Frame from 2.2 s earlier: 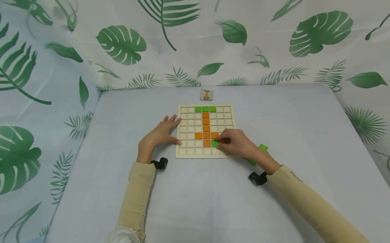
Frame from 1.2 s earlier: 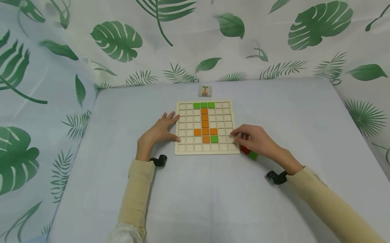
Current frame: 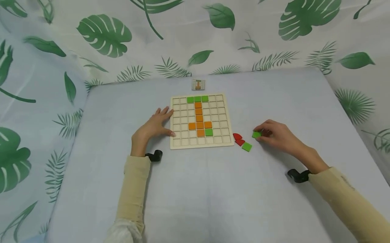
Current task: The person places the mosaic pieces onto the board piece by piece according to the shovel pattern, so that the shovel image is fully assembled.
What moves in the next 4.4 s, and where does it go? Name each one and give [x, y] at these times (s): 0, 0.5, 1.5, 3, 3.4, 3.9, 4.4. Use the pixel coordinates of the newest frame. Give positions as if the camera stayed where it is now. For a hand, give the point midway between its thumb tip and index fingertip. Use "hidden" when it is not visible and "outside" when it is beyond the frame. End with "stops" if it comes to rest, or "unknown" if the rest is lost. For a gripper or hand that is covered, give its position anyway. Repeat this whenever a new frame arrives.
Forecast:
green square tile: [257, 135] [254, 135] [228, 128] [192, 134] stops
right hand: [263, 136] [260, 136] [237, 129] [198, 133] [199, 135] stops

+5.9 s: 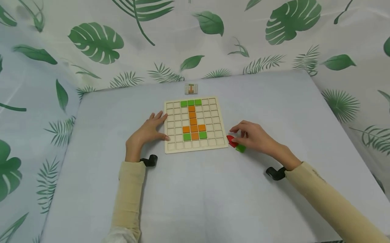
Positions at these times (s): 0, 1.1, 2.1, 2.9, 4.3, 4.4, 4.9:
green square tile: [241, 148] [240, 147] [228, 143] [206, 145] [198, 147] stops
right hand: [240, 138] [246, 147] [238, 142] [215, 145] [207, 147] stops

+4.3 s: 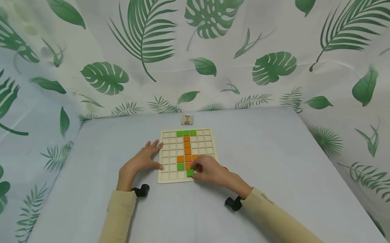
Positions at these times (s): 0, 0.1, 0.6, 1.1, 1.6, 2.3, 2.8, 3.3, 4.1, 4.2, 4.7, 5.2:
red rounded mosaic piece: [225, 168] [225, 168] [225, 168] [225, 168] [225, 168] [225, 168] [223, 167] [222, 165] [218, 161] [216, 162] [205, 166] [191, 167]
right hand: [200, 173] [200, 174] [198, 173] [196, 172] [199, 169] [227, 165] [228, 168] [227, 167] [221, 164] [219, 163] [211, 167] [196, 168]

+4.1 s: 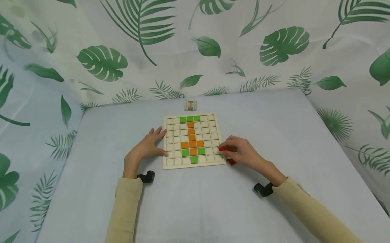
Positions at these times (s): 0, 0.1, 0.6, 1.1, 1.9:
red rounded mosaic piece: [223, 148] [221, 150] [210, 154] [196, 155] [187, 160]
right hand: [226, 151] [224, 150] [216, 154] [200, 156] [190, 159]

